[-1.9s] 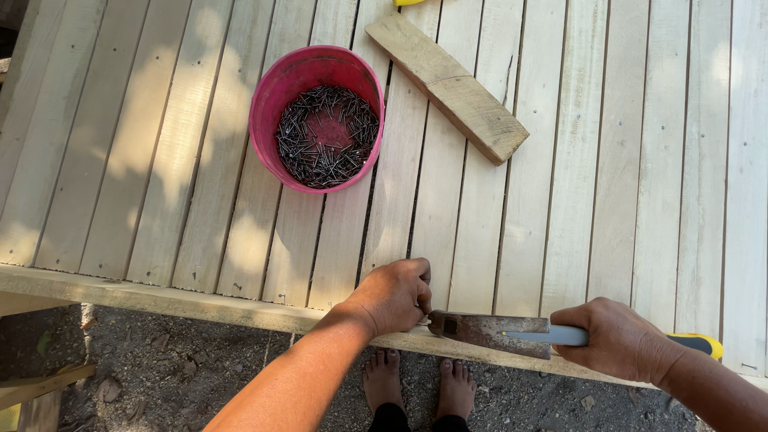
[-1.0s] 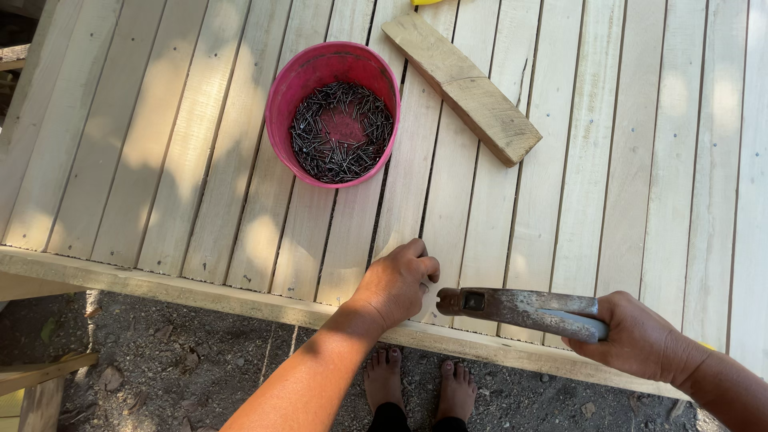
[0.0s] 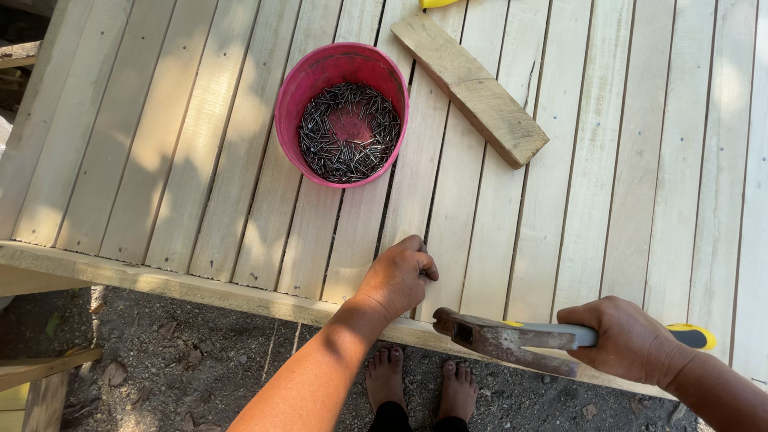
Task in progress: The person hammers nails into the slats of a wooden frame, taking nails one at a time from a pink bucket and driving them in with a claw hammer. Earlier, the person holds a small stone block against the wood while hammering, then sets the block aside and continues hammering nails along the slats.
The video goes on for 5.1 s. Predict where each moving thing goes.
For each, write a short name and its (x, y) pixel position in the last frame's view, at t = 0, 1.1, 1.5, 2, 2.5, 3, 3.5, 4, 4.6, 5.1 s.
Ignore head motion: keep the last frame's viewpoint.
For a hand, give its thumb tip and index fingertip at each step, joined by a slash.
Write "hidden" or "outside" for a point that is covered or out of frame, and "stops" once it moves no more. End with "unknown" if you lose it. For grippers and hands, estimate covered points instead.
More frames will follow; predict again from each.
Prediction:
claw hammer with grey and yellow handle: (550, 336) (578, 257) (578, 269) (581, 284) (578, 285) (573, 285) (532, 278) (524, 275) (524, 270) (540, 267)
pink bucket of nails: (342, 115) (342, 115) (356, 124) (474, 159) (494, 132) stops
left hand: (422, 280)/(431, 282) (376, 117)/(364, 96) (407, 157)/(413, 149) (486, 218)/(510, 203) (491, 209)/(495, 202) (473, 186)/(481, 183) (462, 190)/(460, 187) (460, 189)/(459, 189) (461, 192)/(465, 182) (477, 176)/(481, 166)
right hand: (564, 343)/(569, 345) (595, 285)/(597, 273) (589, 292)/(589, 286) (584, 296)/(586, 298) (580, 299)/(582, 302) (576, 298)/(580, 303) (556, 295)/(560, 294) (545, 295)/(548, 295) (547, 292)/(552, 298) (553, 284)/(559, 292)

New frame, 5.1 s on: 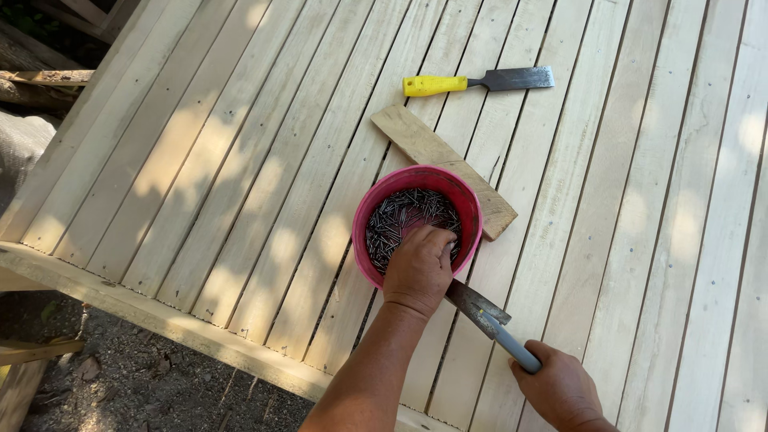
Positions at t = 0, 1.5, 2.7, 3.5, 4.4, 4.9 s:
claw hammer with grey and yellow handle: (506, 341) (524, 401) (537, 423) (531, 421) (529, 414) (538, 403)
few small steel nails: hidden (406, 336) (414, 381) (414, 378) hidden hidden
left hand: (447, 245)/(452, 236) (408, 338)/(411, 337) (413, 384)/(416, 384) (411, 387)/(411, 379) (411, 382)/(409, 376) (409, 352)/(406, 348)
right hand: (516, 361)/(522, 370) (532, 418)/(542, 430) outside outside outside outside

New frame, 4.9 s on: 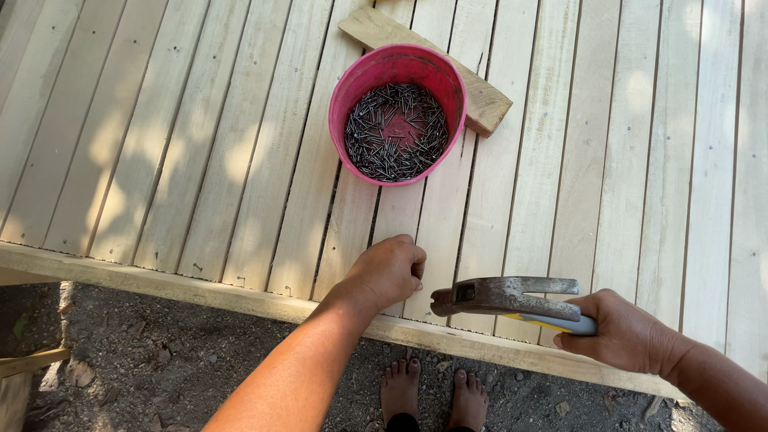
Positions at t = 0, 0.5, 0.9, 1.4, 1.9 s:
claw hammer with grey and yellow handle: (550, 313) (539, 324) (535, 317) (542, 326) (533, 305)
left hand: (417, 288)/(413, 284) (408, 280)/(415, 280) (404, 276)/(417, 270) stops
right hand: (550, 342)/(559, 339) (545, 341)/(548, 339) (543, 337)/(553, 343) (551, 342)/(562, 346) (544, 319)/(547, 317)

